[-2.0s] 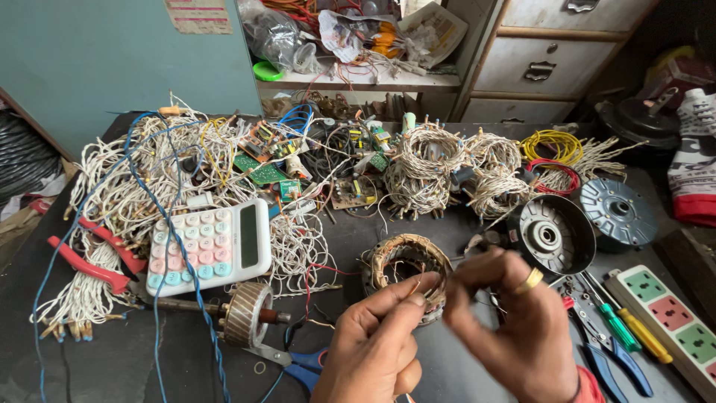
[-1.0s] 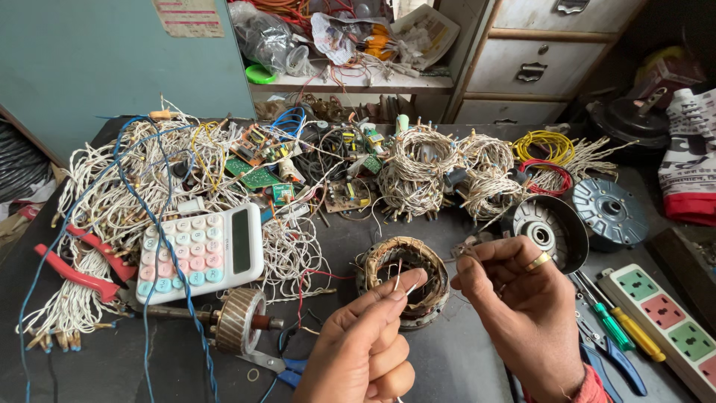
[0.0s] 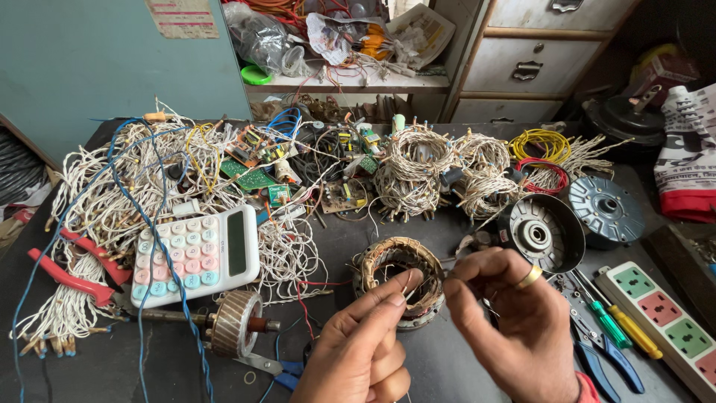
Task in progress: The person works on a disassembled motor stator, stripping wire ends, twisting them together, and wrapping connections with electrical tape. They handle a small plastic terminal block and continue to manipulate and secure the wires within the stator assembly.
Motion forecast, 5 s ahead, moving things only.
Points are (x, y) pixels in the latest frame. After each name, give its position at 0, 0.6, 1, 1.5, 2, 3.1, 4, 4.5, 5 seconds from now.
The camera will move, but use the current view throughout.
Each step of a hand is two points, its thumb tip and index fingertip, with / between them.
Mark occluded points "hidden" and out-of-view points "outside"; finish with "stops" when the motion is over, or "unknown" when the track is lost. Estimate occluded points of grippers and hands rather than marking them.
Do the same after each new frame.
small razor blade: (446, 274) (435, 274) (422, 290) (416, 290) (442, 263) (438, 268) (435, 281) (422, 286) (417, 290)
right hand: (452, 291)/(458, 279) (436, 293)/(443, 282) (423, 307)/(438, 300) (423, 307)/(432, 294) (448, 286)/(457, 250) (443, 288)/(444, 272) (439, 301)/(448, 285) (425, 300)/(438, 289) (421, 308)/(432, 295)

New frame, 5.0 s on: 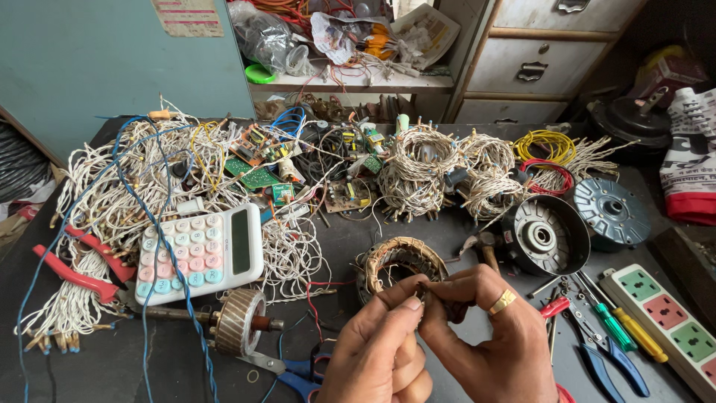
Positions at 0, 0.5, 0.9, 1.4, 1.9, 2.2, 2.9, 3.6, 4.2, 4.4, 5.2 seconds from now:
small razor blade: (422, 289) (436, 276) (422, 288) (467, 261) (464, 261) (461, 275) (446, 278) (450, 282) (473, 251) hidden hidden
twisted red and white lead wire: (416, 296) (417, 295) (416, 296) (419, 296) (414, 287) (416, 286) (425, 296) (419, 291) (419, 293) (410, 288) (394, 288)
left hand: (411, 310)/(423, 289) (408, 311)/(424, 280) (409, 310)/(423, 287) (405, 312)/(422, 277) (394, 307)/(419, 264) (395, 305)/(419, 270) (407, 310)/(437, 276) (401, 309)/(426, 278) (401, 311)/(433, 276) (390, 304)/(423, 271) (378, 296)/(404, 278)
right hand: (425, 308)/(437, 294) (438, 294)/(448, 280) (426, 306)/(439, 294) (471, 274)/(478, 266) (467, 280)/(470, 267) (462, 293)/(472, 279) (444, 300)/(458, 292) (448, 299)/(464, 290) (469, 268)/(481, 259) (464, 298)/(466, 293) (472, 358)/(471, 340)

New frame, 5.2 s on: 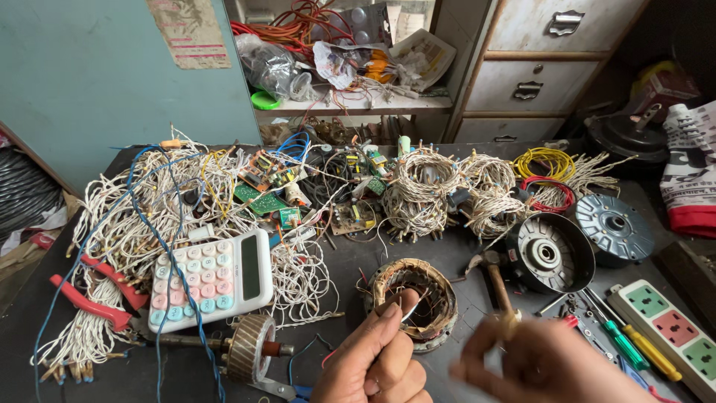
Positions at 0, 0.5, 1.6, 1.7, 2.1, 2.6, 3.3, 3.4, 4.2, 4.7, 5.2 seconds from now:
twisted red and white lead wire: (403, 311) (396, 352) (386, 354) (386, 355) (389, 359) (439, 332) (447, 331) (443, 328) (320, 309) (337, 324) (355, 322)
left hand: (387, 319)/(412, 301) (426, 343)/(418, 338) (427, 333)/(427, 350) (426, 334)/(428, 351) (436, 342)/(437, 353) (430, 347)/(424, 327) (411, 358)/(431, 329) (420, 356)/(438, 331) (338, 288)/(337, 279) (364, 292)/(359, 284) (381, 288)/(378, 282)
right hand: (483, 382)/(481, 363) (454, 352)/(457, 337) (458, 340)/(462, 331) (454, 334)/(459, 330) (488, 312)/(482, 338) (461, 336)/(465, 329) (468, 354)/(481, 309) (456, 345)/(463, 320) (431, 317)/(435, 295) (397, 308)/(398, 285) (412, 314)/(407, 288)

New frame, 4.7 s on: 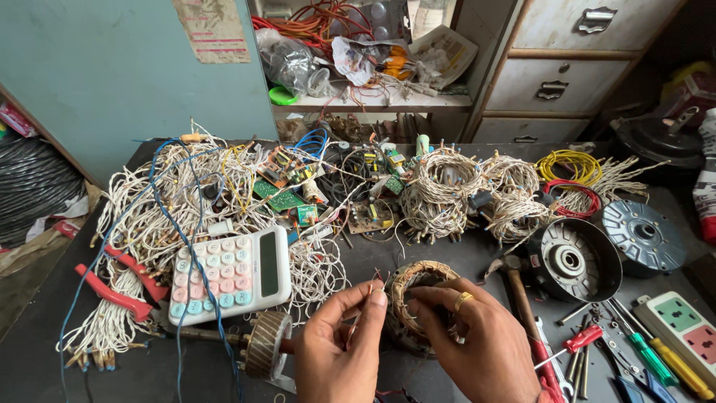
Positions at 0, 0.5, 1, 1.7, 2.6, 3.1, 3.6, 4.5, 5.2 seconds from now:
twisted red and white lead wire: (354, 325) (371, 324) (387, 320) (392, 318) (397, 325) (390, 321) (396, 326) stops
left hand: (382, 294)/(377, 286) (399, 290)/(395, 284) (417, 298)/(417, 292) (427, 298)/(413, 299) (430, 310)/(429, 312) (415, 303)/(420, 295) (427, 307)/(431, 303) (432, 302)/(435, 313) (435, 318)/(422, 320)
right hand: (415, 311)/(416, 287) (431, 318)/(425, 291) (427, 322)/(423, 290) (449, 321)/(443, 282) (454, 321)/(453, 298) (446, 330)/(443, 303) (444, 328)/(454, 288) (443, 333)/(444, 307) (455, 338)/(446, 316)

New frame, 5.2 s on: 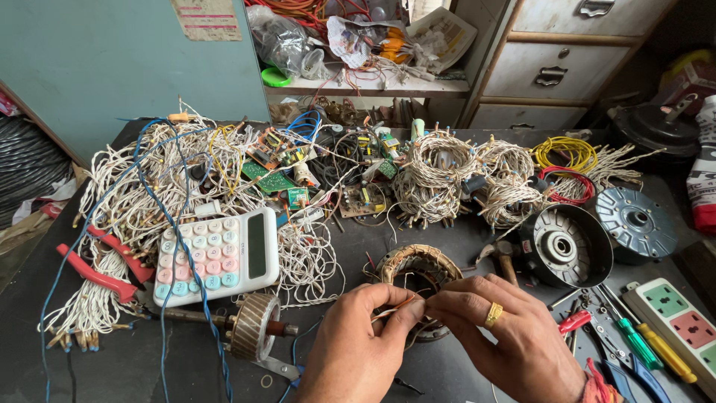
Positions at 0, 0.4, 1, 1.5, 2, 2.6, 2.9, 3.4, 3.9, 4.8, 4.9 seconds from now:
twisted red and white lead wire: (386, 313) (390, 309) (395, 302) (400, 302) (404, 295) (404, 297) (403, 296) (403, 292) (405, 296) (409, 303) (406, 302)
left hand: (424, 301)/(411, 303) (423, 296)/(418, 285) (417, 286)/(411, 280) (420, 293)/(415, 285) (418, 290)/(413, 278) (422, 286)/(417, 279) (417, 286)/(414, 279) (417, 286)/(412, 279) (427, 289)/(420, 280) (430, 288)/(431, 276) (426, 290)/(428, 280)
right hand: (443, 321)/(435, 298) (443, 313)/(443, 299) (465, 287)/(452, 287) (451, 311)/(442, 291) (462, 317)/(465, 282) (458, 300)/(441, 315) (443, 310)/(456, 298) (453, 318)/(456, 284) (450, 299)/(446, 296) (458, 292)/(463, 283) (458, 291)/(464, 286)

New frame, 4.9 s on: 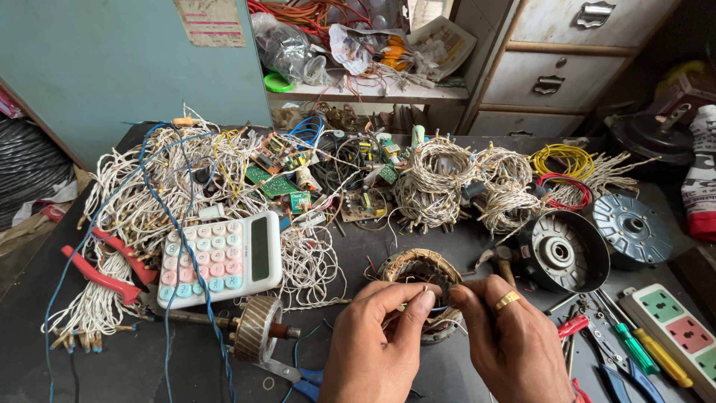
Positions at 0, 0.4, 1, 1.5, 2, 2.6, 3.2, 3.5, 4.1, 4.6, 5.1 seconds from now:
twisted red and white lead wire: (407, 308) (409, 309) (385, 314) (361, 323) (395, 319) (402, 330) (391, 356) (392, 357) (390, 362) (382, 370) (384, 349)
left hand: (428, 296)/(430, 285) (413, 309)/(405, 305) (384, 311)/(377, 303) (395, 292)/(394, 287) (433, 306)/(418, 279) (437, 306)/(422, 302) (403, 300)/(407, 311) (397, 298)/(404, 313) (397, 293)/(394, 311) (387, 285)/(381, 299) (379, 285)/(369, 299)
right hand: (459, 297)/(464, 292) (453, 291)/(438, 282) (424, 318)/(398, 304) (439, 296)/(434, 280) (433, 323)/(452, 264) outside outside/(504, 402) outside outside outside outside

